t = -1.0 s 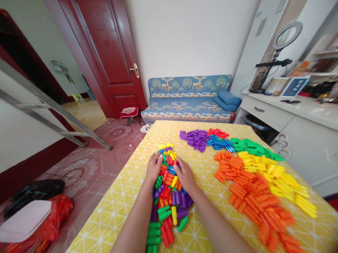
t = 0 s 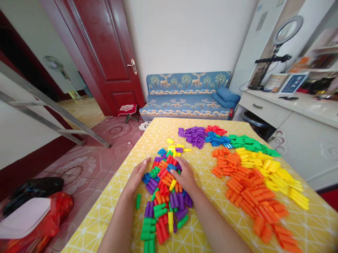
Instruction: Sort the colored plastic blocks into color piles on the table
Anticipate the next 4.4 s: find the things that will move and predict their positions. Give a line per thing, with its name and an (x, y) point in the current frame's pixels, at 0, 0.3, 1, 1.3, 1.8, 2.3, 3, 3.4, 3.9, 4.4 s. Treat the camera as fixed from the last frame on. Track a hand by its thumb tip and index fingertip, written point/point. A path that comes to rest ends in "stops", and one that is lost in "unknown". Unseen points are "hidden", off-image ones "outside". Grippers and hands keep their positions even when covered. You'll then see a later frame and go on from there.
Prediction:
blue plastic block: (172, 169) (172, 169) (172, 169) (169, 171) (221, 138) (224, 137) hidden hidden hidden hidden
left hand: (146, 161)/(151, 159) (148, 162)/(152, 158) (152, 164)/(155, 159) stops
right hand: (173, 170)/(173, 159) (179, 155)/(181, 147) (180, 163)/(177, 160) (169, 176)/(169, 168) (217, 137)/(220, 138) (217, 138)/(216, 136) (176, 181)/(176, 179) (174, 179)/(176, 179) (176, 182)/(177, 180) (177, 184)/(177, 181)

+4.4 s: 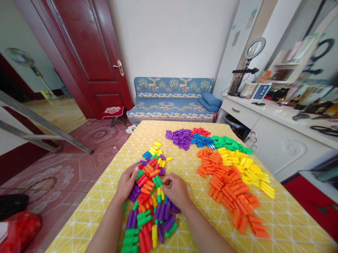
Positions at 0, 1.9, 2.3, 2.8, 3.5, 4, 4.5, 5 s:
green plastic block: (157, 181) (249, 152) hidden hidden hidden hidden hidden hidden
yellow plastic block: hidden (160, 192) (160, 192) (159, 192) (169, 178) (175, 177) (264, 176) hidden
left hand: (139, 168)/(143, 165) (138, 168)/(142, 165) (138, 168)/(142, 165) (137, 168)/(142, 165) (166, 189)/(167, 173) (147, 174)/(146, 164) (131, 166)/(133, 165) (143, 172)/(142, 166)
right hand: (164, 187)/(164, 184) (250, 150)/(248, 150) (195, 193)/(187, 185) (161, 200)/(152, 184) (168, 181)/(170, 176) (178, 175)/(178, 172) (261, 170)/(264, 172) (247, 175)/(248, 171)

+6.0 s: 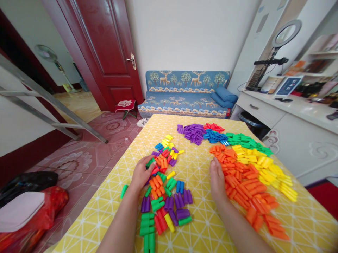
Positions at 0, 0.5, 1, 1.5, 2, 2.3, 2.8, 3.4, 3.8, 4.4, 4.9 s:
red plastic block: hidden hidden hidden hidden (169, 155) (169, 153) (186, 175) (228, 161) (225, 159) stops
red plastic block: hidden hidden hidden hidden hidden hidden hidden (157, 153) (157, 153) (183, 171) (166, 162)
purple plastic block: hidden hidden hidden hidden hidden hidden hidden (161, 150) (161, 150) (191, 172) (190, 173)
left hand: (156, 162)/(155, 156) (156, 162)/(157, 157) (133, 193)/(127, 176) (178, 207)/(171, 182) (166, 159)/(172, 151) (167, 156)/(171, 151) (183, 173)/(184, 174) (169, 164)/(171, 165) (158, 153)/(153, 146) (185, 172)/(188, 169) (168, 160)/(168, 158)
right hand: (212, 164)/(214, 156) (162, 218)/(169, 177) (178, 180)/(181, 165) (182, 178)/(184, 165) (186, 174)/(186, 165) (186, 174)/(185, 165) (184, 177)/(182, 171) (229, 163)/(226, 163) (232, 167)/(227, 162) (188, 174)/(186, 167) (191, 171)/(188, 170)

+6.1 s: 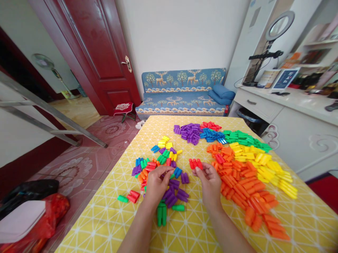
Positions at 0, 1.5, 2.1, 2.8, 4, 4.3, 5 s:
red plastic block: (220, 159) (217, 160) (198, 168) (223, 159) (217, 125) hidden hidden
red plastic block: (195, 164) (216, 164) (197, 172) (179, 188) (179, 188) (179, 188) (185, 187)
right hand: (197, 167)/(199, 164) (214, 169)/(215, 155) (192, 173)/(193, 166) (214, 159)/(218, 161) (214, 126)/(217, 123) unknown

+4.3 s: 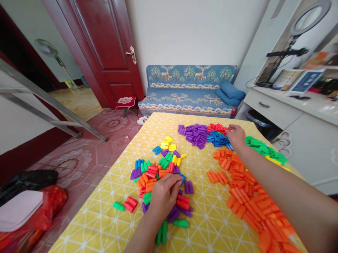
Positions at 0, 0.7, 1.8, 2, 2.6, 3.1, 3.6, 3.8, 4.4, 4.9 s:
red plastic block: (183, 202) (190, 201) (238, 135) stops
red plastic block: hidden (172, 169) (172, 169) (172, 169) (175, 172) (178, 175) (183, 180) (185, 185) (182, 189) (218, 143)
left hand: (180, 182)/(184, 180) (179, 182)/(184, 180) (179, 182)/(184, 180) (173, 178)/(177, 175) (173, 176)/(177, 165) (174, 178)/(180, 172) (180, 180)/(184, 177) (183, 183)/(187, 180) (180, 180)/(184, 181) (172, 174)/(174, 174)

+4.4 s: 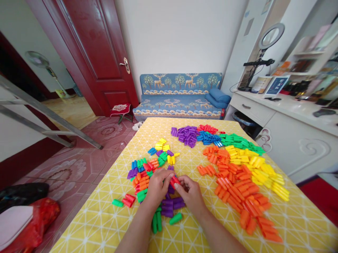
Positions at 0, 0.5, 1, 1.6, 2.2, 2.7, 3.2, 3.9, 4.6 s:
red plastic block: (175, 181) (204, 140) (214, 128) hidden hidden hidden hidden hidden hidden
yellow plastic block: (171, 160) (171, 160) (171, 160) (171, 160) (168, 163) (168, 164) (269, 166) hidden hidden
left hand: (172, 173)/(176, 175) (166, 169)/(167, 169) (165, 168)/(167, 169) (157, 167)/(160, 165) (162, 172)/(165, 168) (160, 171)/(163, 167) (160, 171)/(163, 167) (160, 172)/(163, 168) (162, 159)/(165, 156)
right hand: (175, 184)/(175, 184) (204, 143)/(205, 142) (213, 129)/(215, 128) (171, 170)/(164, 158) (170, 173)/(167, 163) (170, 167)/(169, 160) (266, 165)/(268, 162) (268, 172)/(261, 164) (178, 170)/(175, 165)

